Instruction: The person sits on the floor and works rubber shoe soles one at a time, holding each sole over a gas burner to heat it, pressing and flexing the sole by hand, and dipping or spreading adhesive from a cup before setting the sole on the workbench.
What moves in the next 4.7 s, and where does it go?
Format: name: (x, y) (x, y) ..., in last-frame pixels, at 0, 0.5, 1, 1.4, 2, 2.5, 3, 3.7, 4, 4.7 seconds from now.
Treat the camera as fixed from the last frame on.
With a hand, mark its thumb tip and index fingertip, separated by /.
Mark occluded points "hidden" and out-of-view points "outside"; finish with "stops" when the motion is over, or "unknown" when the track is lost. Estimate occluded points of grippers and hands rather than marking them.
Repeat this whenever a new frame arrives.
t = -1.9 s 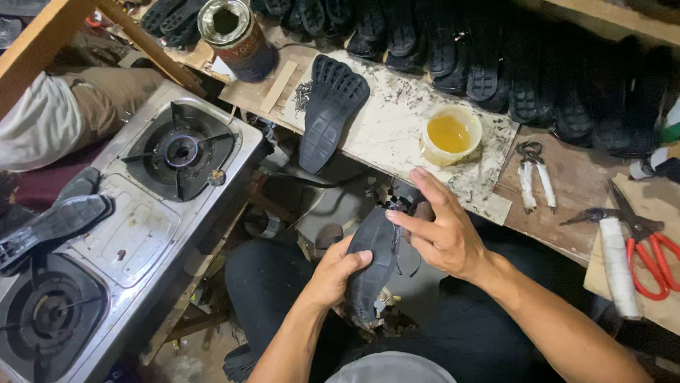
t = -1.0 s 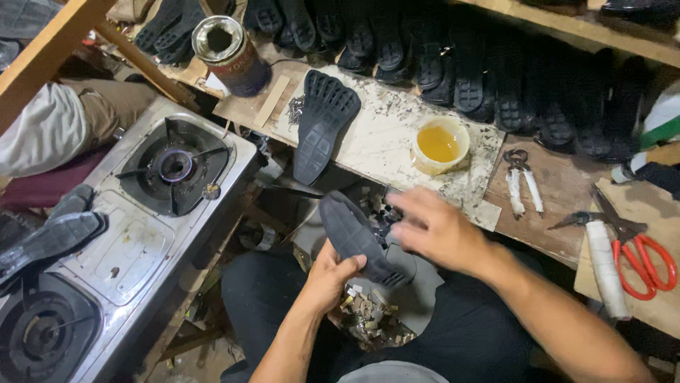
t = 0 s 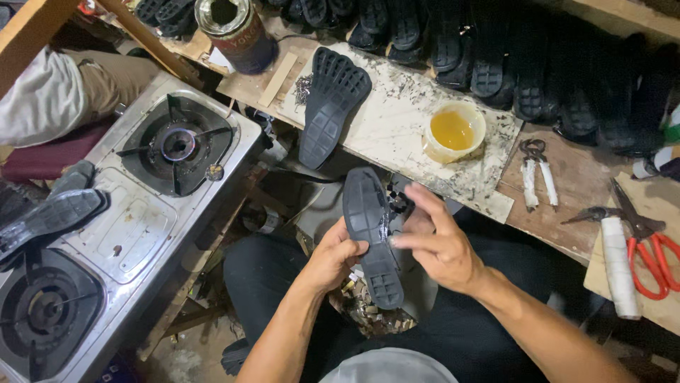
black rubber shoe sole: (372, 236) (368, 222) (355, 229) (374, 225) (360, 208) (364, 222) (379, 250) (370, 254) (378, 262) (378, 233)
left hand: (366, 247)/(375, 211) (363, 241)/(369, 214) (354, 249)/(364, 217) (363, 243)/(374, 203) (355, 220)/(353, 189) (356, 257)/(366, 227) (373, 269)/(382, 235) (364, 252)/(372, 218) (374, 256)/(385, 222) (379, 263)/(387, 224)
right hand: (411, 246)/(390, 242) (402, 243)/(393, 213) (435, 157)/(450, 143) (411, 252)/(390, 247) (408, 251)/(386, 246) (424, 232)/(437, 176) (403, 217)/(401, 185) (417, 218)/(412, 199) (417, 231)/(393, 217) (403, 250)/(397, 225)

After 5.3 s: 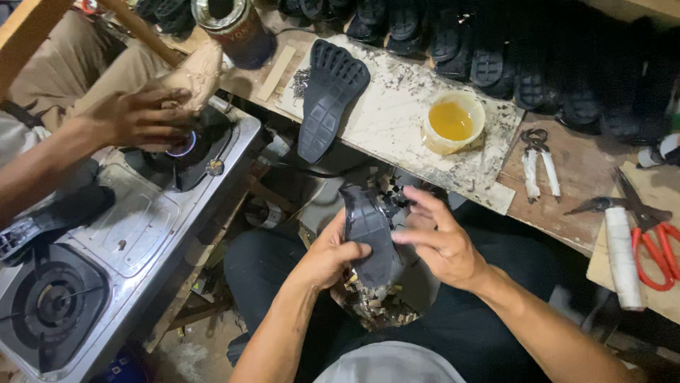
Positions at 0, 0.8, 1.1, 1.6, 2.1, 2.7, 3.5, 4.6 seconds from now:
black rubber shoe sole: (368, 234) (353, 208) (345, 196) (347, 261) (349, 259) (364, 250) (337, 213) outside
left hand: (365, 248)/(372, 209) (361, 225)/(351, 184) (373, 237)/(353, 190) (312, 236)/(366, 219) (295, 235)/(357, 207) (310, 216)/(378, 199) (282, 193)/(319, 159) (235, 204)/(259, 218)
right hand: (412, 242)/(395, 237) (401, 252)/(376, 251) (396, 238)/(394, 203) (408, 203)/(397, 171) (420, 188)/(423, 174) (373, 266)/(364, 235) (350, 286)/(350, 247) outside

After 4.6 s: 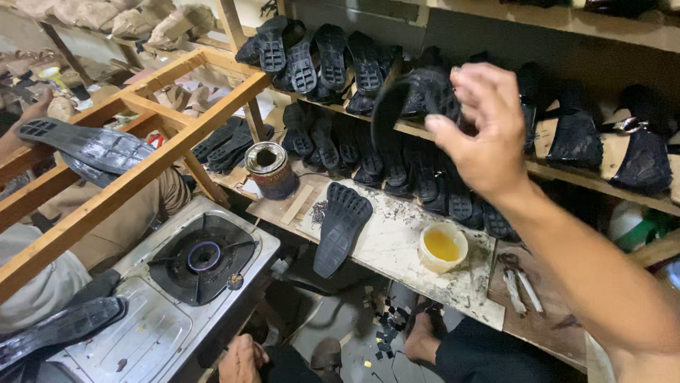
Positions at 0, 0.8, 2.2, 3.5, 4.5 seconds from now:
black rubber shoe sole: (342, 232) (342, 232) (363, 226) (339, 341) (380, 361)
fanned stack of black soles: (342, 222) (342, 222) (359, 216) (356, 231) (356, 231)
left hand: (242, 320)/(262, 337) (256, 332)/(263, 320) (362, 259)/(342, 218) (348, 353)/(350, 347) (370, 357)/(380, 338)
right hand: (430, 128)/(449, 85) (353, 174)/(352, 141) outside/(404, 376) (413, 315)/(410, 291) (419, 348)/(395, 335)

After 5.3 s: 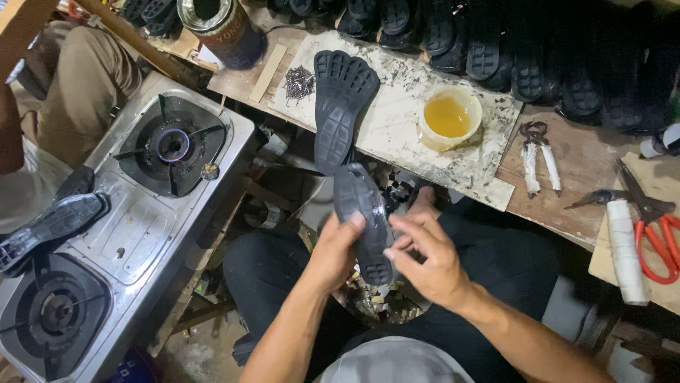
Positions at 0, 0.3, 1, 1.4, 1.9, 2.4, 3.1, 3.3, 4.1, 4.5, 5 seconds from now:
black rubber shoe sole: (364, 223) (369, 244) (364, 228) (351, 203) (369, 263) (375, 240) (379, 249) (385, 249) (376, 245) (369, 234) (364, 209)
left hand: (356, 221)/(367, 205) (365, 252)/(378, 234) (359, 231)/(365, 198) (357, 213)/(350, 184) (310, 247)/(352, 236) (370, 259)/(377, 230) (371, 258)/(381, 227) (376, 267)/(387, 240) (373, 261)/(382, 223) (365, 254)/(373, 212) (366, 231)/(364, 191)
right hand: (392, 254)/(390, 224) (402, 238)/(389, 212) (402, 246)/(384, 242) (401, 257)/(380, 249) (428, 223)/(431, 165) (424, 149)/(438, 114) (415, 223)/(392, 213) (421, 215)/(400, 201) (405, 246)/(387, 224) (412, 244)/(391, 240) (412, 232)/(388, 225)

